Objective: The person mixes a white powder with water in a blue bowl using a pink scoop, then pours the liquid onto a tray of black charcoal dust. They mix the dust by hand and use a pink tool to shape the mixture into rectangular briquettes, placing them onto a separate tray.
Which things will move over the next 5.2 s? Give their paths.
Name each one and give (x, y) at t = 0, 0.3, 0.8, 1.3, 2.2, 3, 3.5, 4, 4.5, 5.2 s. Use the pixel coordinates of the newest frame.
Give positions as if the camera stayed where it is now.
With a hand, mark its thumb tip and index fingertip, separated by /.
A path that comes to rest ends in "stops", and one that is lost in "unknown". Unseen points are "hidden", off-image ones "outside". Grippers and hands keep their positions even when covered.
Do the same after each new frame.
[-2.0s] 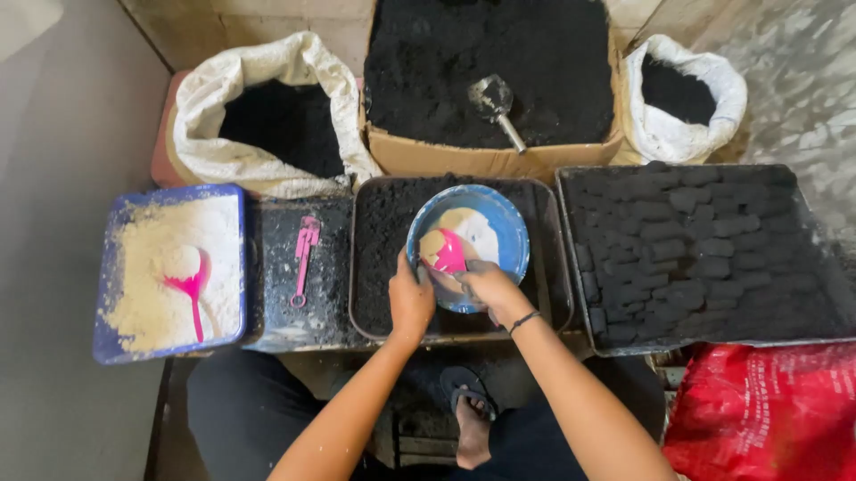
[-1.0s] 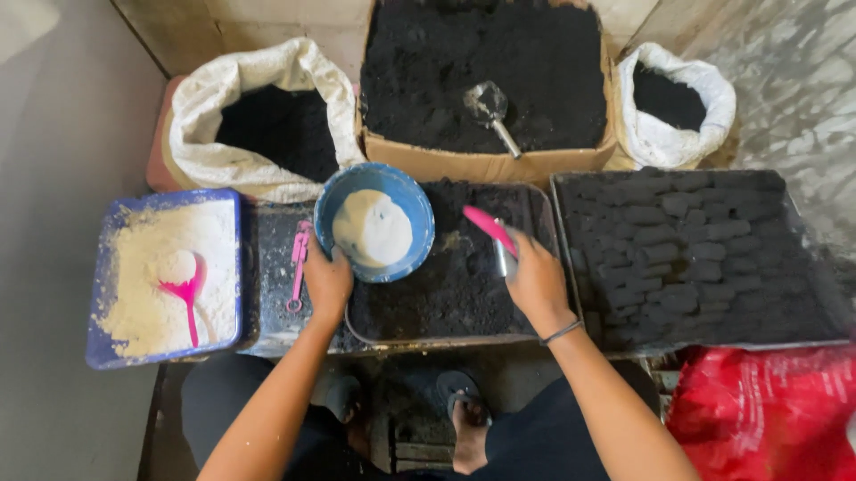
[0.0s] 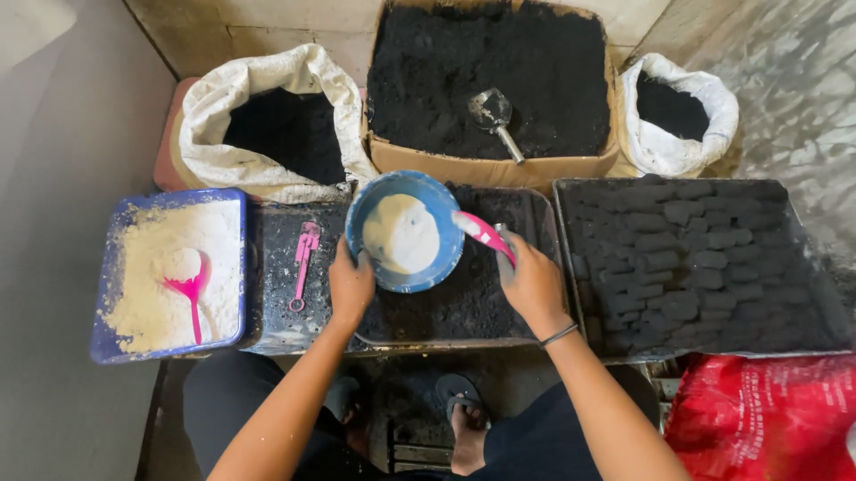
blue plastic bowl: (405, 231) (440, 244) (449, 250) (452, 260) (457, 247) (361, 223) (378, 231) stops
pink plastic scoop: (483, 232) (476, 230) (478, 240) (477, 249) (459, 260) (482, 232) (483, 229) (488, 226) (489, 228) (494, 223)
left hand: (366, 251)/(353, 231) (391, 259)/(382, 232) (399, 261)/(396, 235) (402, 266)/(402, 242) (416, 278)/(407, 249) (326, 260)/(306, 242) (342, 259)/(327, 241) stops
right hand: (499, 257)/(500, 235) (493, 255)/(495, 242) (495, 265)/(497, 248) (490, 268)/(492, 260) (450, 275)/(454, 279) (501, 260)/(498, 238) (502, 257)/(499, 236) (507, 254)/(504, 234) (509, 255)/(507, 235) (512, 249)/(513, 230)

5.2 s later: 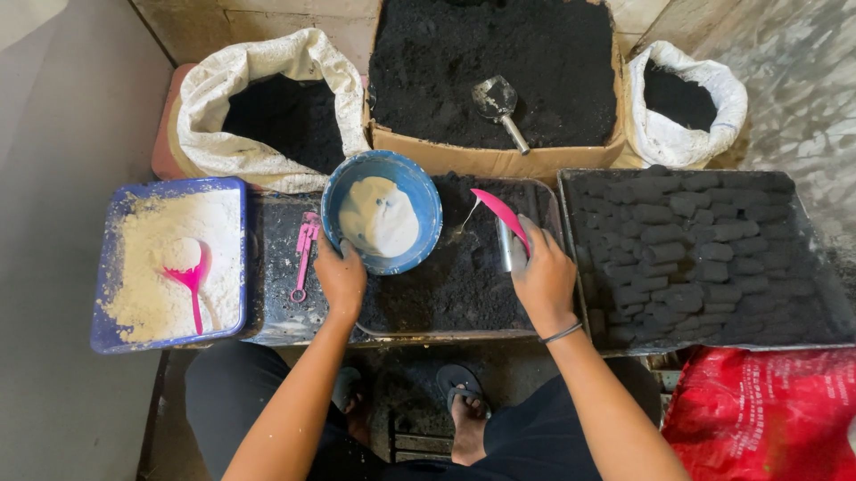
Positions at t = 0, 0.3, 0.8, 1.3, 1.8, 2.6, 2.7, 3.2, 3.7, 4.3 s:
pink plastic scoop: (500, 212) (493, 227) (494, 231) (502, 213) (491, 231) (484, 239) (486, 238) (503, 218) (516, 202) (522, 200)
right hand: (518, 239)/(519, 220) (510, 257)/(509, 236) (512, 259)/(511, 239) (521, 243)/(521, 224) (508, 257)/(507, 239) (500, 263)/(500, 247) (500, 261)/(502, 247) (516, 246)/(521, 227) (531, 230)/(535, 212) (537, 228)/(541, 209)

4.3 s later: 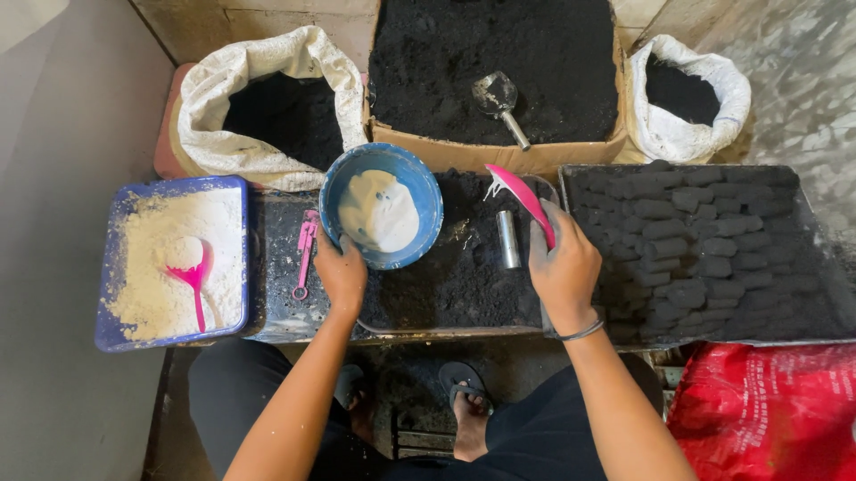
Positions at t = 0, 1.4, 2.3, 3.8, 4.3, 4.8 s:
blue plastic bowl: (381, 206) (294, 224) (298, 230) stops
pink plastic scoop: (522, 195) (498, 219) (513, 211) (338, 229) stops
pink tool with ring end: (306, 249) (306, 249) (306, 249) hidden (324, 285) (376, 275)
left hand: (343, 237)/(326, 218) (288, 260)/(266, 267) (487, 218)/(483, 216) (317, 292)/(295, 290) (341, 308)/(326, 311) (381, 332)/(379, 322)
right hand: (537, 224)/(541, 205) (513, 245)/(517, 228) (529, 236)/(533, 218) (354, 264)/(368, 244) (356, 270)/(362, 256) (486, 251)/(498, 246)

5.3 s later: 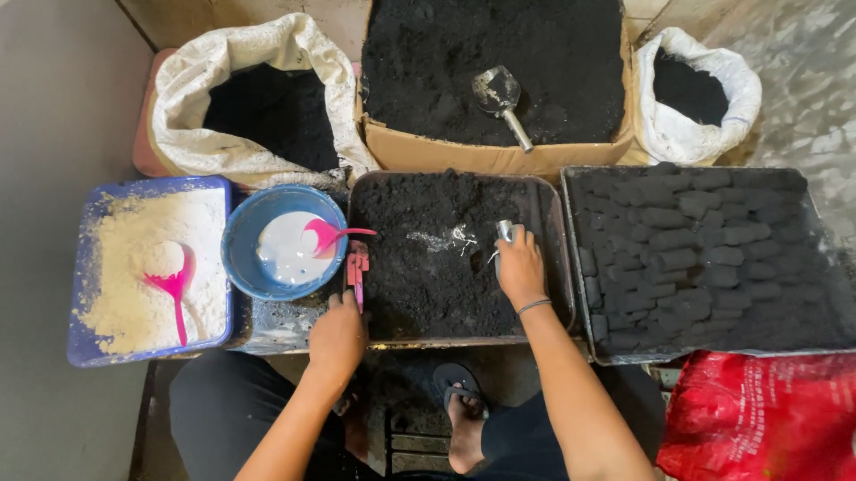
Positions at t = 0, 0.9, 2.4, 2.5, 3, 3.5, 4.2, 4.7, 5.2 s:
shiny metal tube: (506, 239) (505, 240) (516, 212) stops
left hand: (364, 319)/(350, 303) (453, 253)/(441, 229) (453, 279)/(433, 223) (456, 293)/(445, 222) (458, 277)/(446, 235) (445, 256)/(440, 228) (440, 248)/(435, 218) (420, 247)/(422, 218) (443, 254)/(435, 226)
right hand: (503, 256)/(499, 247) (499, 256)/(514, 236) (464, 273)/(479, 227) (453, 280)/(470, 224) (450, 267)/(454, 241) (469, 255)/(464, 212) (454, 274)/(448, 232) (462, 265)/(465, 221) (443, 277)/(449, 214)

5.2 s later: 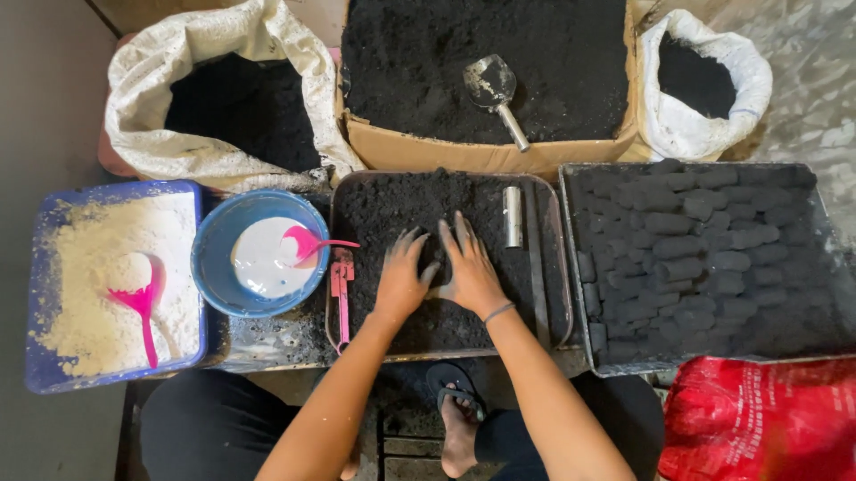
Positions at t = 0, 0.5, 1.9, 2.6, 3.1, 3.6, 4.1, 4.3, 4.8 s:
left hand: (435, 264)/(426, 234) (430, 277)/(422, 259) (438, 284)/(426, 245) (413, 246)/(416, 243) (417, 249)/(422, 244) (465, 315)/(443, 239) (431, 262)/(430, 248) (426, 260)/(427, 241) (454, 269)/(451, 235)
right hand: (435, 289)/(441, 222) (443, 271)/(435, 253) (443, 266)/(438, 234) (468, 246)/(461, 233) (469, 246)/(466, 239) (475, 298)/(456, 240) (475, 257)/(457, 239) (468, 249)/(463, 233) (467, 243)/(468, 231)

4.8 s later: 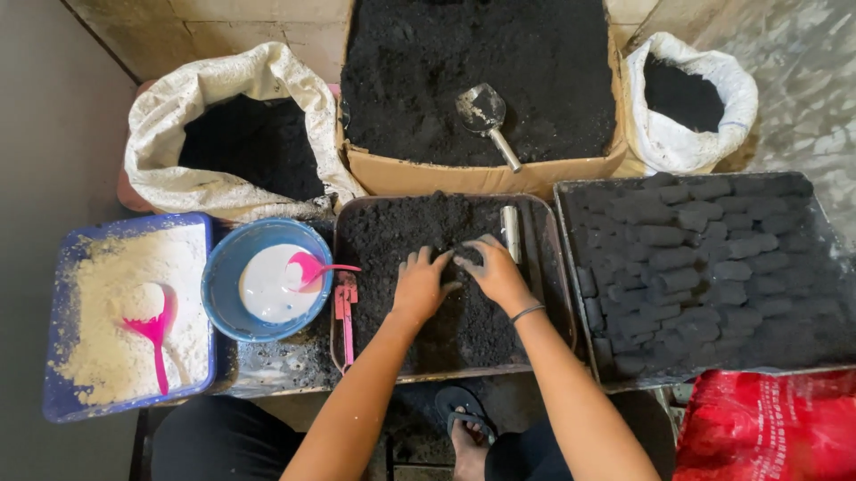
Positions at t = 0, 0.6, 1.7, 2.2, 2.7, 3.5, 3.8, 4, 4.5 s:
left hand: (453, 286)/(448, 253) (448, 267)/(438, 257) (443, 263)/(443, 234) (438, 254)/(436, 253) (442, 256)/(438, 247) (440, 300)/(434, 262) (426, 279)/(425, 271) (424, 276)/(426, 264) (439, 277)/(429, 259)
right hand: (464, 260)/(465, 248) (456, 268)/(452, 251) (463, 251)/(467, 259) (454, 256)/(455, 241) (462, 253)/(462, 243) (445, 284)/(443, 251) (455, 277)/(451, 269) (460, 266)/(456, 242) (455, 256)/(467, 243)

